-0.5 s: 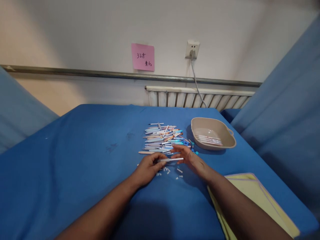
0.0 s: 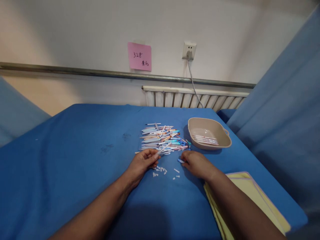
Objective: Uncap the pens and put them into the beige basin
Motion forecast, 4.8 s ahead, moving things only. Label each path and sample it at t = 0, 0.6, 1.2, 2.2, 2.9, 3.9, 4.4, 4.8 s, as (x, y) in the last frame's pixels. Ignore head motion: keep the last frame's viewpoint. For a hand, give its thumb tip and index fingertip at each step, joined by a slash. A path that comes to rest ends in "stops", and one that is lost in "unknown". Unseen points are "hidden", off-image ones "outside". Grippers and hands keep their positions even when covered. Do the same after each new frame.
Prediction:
white pen: (159, 153) (163, 154) (166, 157) (163, 163) (162, 157) (156, 148) (158, 151) (160, 154)
translucent blue pen cap: (181, 161) (183, 147) (180, 151) (175, 162) (180, 157) (185, 158) (184, 163) (184, 163)
left hand: (161, 155)/(159, 154) (163, 158)/(161, 158) (164, 161)/(163, 160) (165, 165)/(166, 164) (162, 160)/(161, 158) (153, 152)/(153, 152) (157, 154)/(156, 155) (158, 155)/(157, 156)
right hand: (184, 165)/(183, 163) (183, 147)/(183, 145) (177, 154)/(179, 152) (172, 164)/(173, 166) (176, 158)/(179, 162) (182, 158)/(184, 161) (183, 153)/(180, 150) (185, 151)/(184, 152)

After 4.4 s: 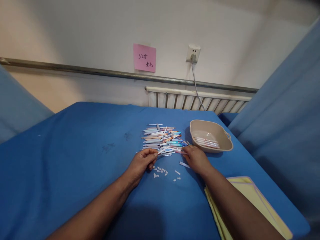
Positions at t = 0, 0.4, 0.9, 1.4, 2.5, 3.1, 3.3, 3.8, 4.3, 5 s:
white pen: (160, 152) (161, 154) (166, 157) (166, 164) stops
translucent pink pen cap: (182, 153) (182, 153) (180, 153) (177, 161) (173, 166) (175, 164) (175, 165) (176, 165) (171, 165) (174, 163)
left hand: (159, 155)/(158, 156) (161, 156)/(159, 157) (164, 159)/(163, 161) (167, 168)/(168, 165) (167, 171)/(171, 169) (166, 168)/(169, 168) (168, 170)/(171, 169) (167, 169)/(171, 167) (167, 168)/(170, 167) (166, 167)/(169, 167)
right hand: (185, 155)/(182, 151) (187, 153)/(186, 154) (185, 150)/(185, 156) (176, 162)/(175, 162) (174, 167)/(179, 173) (176, 167)/(175, 166) (174, 167)/(176, 170) (174, 167)/(176, 170) (173, 166)/(175, 168) (174, 167)/(174, 164)

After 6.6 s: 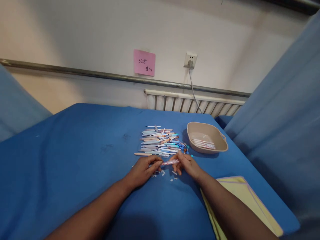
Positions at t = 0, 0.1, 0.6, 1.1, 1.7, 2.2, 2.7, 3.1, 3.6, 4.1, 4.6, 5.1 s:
white pen: (167, 163) (167, 162) (164, 166) (201, 134) (201, 141) (201, 141) hidden hidden hidden hidden hidden hidden
translucent pink pen cap: (174, 162) (173, 161) (167, 165) (204, 135) hidden hidden hidden hidden hidden hidden hidden hidden
peach pen: hidden hidden hidden (146, 167) (146, 167) (146, 167) (146, 167) (147, 170) (145, 163) (145, 162) (146, 163) (152, 164)
thin white pen refill: hidden hidden hidden hidden hidden hidden hidden hidden (167, 152) (163, 161) stops
left hand: (162, 162)/(163, 168) (162, 161)/(162, 167) (164, 163)/(164, 163) (154, 151)/(154, 149) (146, 151)/(147, 147) unknown
right hand: (178, 151)/(171, 164) (181, 148)/(172, 161) (169, 168)/(165, 167) (204, 134)/(204, 134) (205, 133)/(202, 132) (184, 151)/(182, 151) (183, 165)/(181, 164) (173, 156)/(170, 154) (173, 156)/(171, 156) (171, 161)/(170, 164) (171, 161)/(169, 164) (168, 163)/(168, 167)

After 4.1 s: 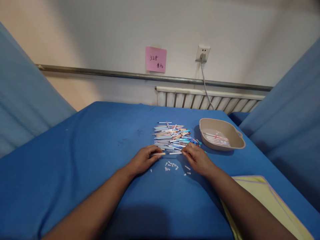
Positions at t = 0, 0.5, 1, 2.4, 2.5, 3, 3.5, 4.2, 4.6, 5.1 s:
translucent blue pen cap: hidden hidden hidden (193, 159) (192, 158) (190, 153) (185, 155) (184, 158) hidden hidden
peach pen: (158, 154) (159, 155) (165, 156) (162, 152) (161, 152) (163, 152) (164, 149) (153, 141) (169, 158) (168, 161)
left hand: (161, 156)/(164, 154) (162, 157)/(165, 156) (165, 158)/(166, 156) (164, 150)/(165, 149) (164, 150)/(165, 149) (166, 152)/(165, 150) (166, 152)/(165, 150) (154, 144)/(154, 143) (170, 160)/(169, 161) (170, 162)/(170, 165)
right hand: (184, 154)/(183, 156) (184, 153)/(182, 157) (181, 155)/(180, 159) (196, 160)/(196, 160) (195, 159)/(196, 159) (190, 154)/(188, 154) (187, 156)/(185, 156) (187, 158)/(185, 157) (174, 160)/(172, 158) (172, 162)/(172, 163)

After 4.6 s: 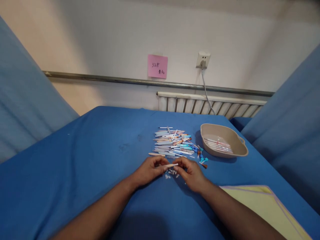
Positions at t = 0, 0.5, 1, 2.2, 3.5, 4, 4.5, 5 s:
translucent blue pen cap: hidden hidden hidden (185, 166) (186, 167) (186, 167) (186, 167) (181, 160)
peach pen: (170, 165) (169, 168) (169, 170) (168, 162) (160, 152) (159, 152) (161, 152) (165, 161)
left hand: (171, 168)/(170, 168) (172, 170)/(172, 172) (173, 172)/(172, 175) (168, 165)/(168, 168) (161, 155)/(161, 155) (161, 156)/(161, 155) (162, 157)/(162, 155) (166, 163)/(170, 162)
right hand: (175, 168)/(173, 165) (173, 169)/(173, 170) (174, 169)/(174, 171) (190, 168)/(188, 167) (175, 149)/(175, 148) (176, 148)/(176, 148) (181, 149)/(181, 150) (185, 164)/(183, 163)

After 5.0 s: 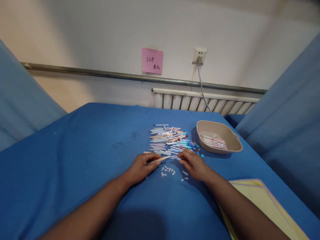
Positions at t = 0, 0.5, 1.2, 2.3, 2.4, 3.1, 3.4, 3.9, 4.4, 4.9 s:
translucent blue pen cap: (177, 158) (177, 160) (173, 164) (175, 167) (171, 168) (176, 164) (177, 166) (175, 166) (175, 166) (169, 160)
peach pen: (161, 159) (162, 163) (161, 165) (162, 167) (161, 168) (162, 166) (162, 167) (163, 166) (164, 167) (160, 162)
left hand: (162, 162)/(165, 161) (163, 165)/(167, 166) (165, 168)/(168, 168) (166, 170)/(169, 169) (167, 170)/(168, 169) (165, 168)/(167, 167) (166, 170)/(168, 169) (167, 168)/(169, 169) (167, 170)/(169, 170) (164, 164)/(165, 164)
right hand: (181, 161)/(179, 160) (179, 162)/(176, 162) (176, 166)/(169, 164) (172, 169)/(173, 169) (173, 167)/(173, 171) (171, 167)/(172, 166) (172, 167)/(173, 170) (172, 168)/(172, 169) (187, 155)/(189, 161) (200, 161)/(198, 161)

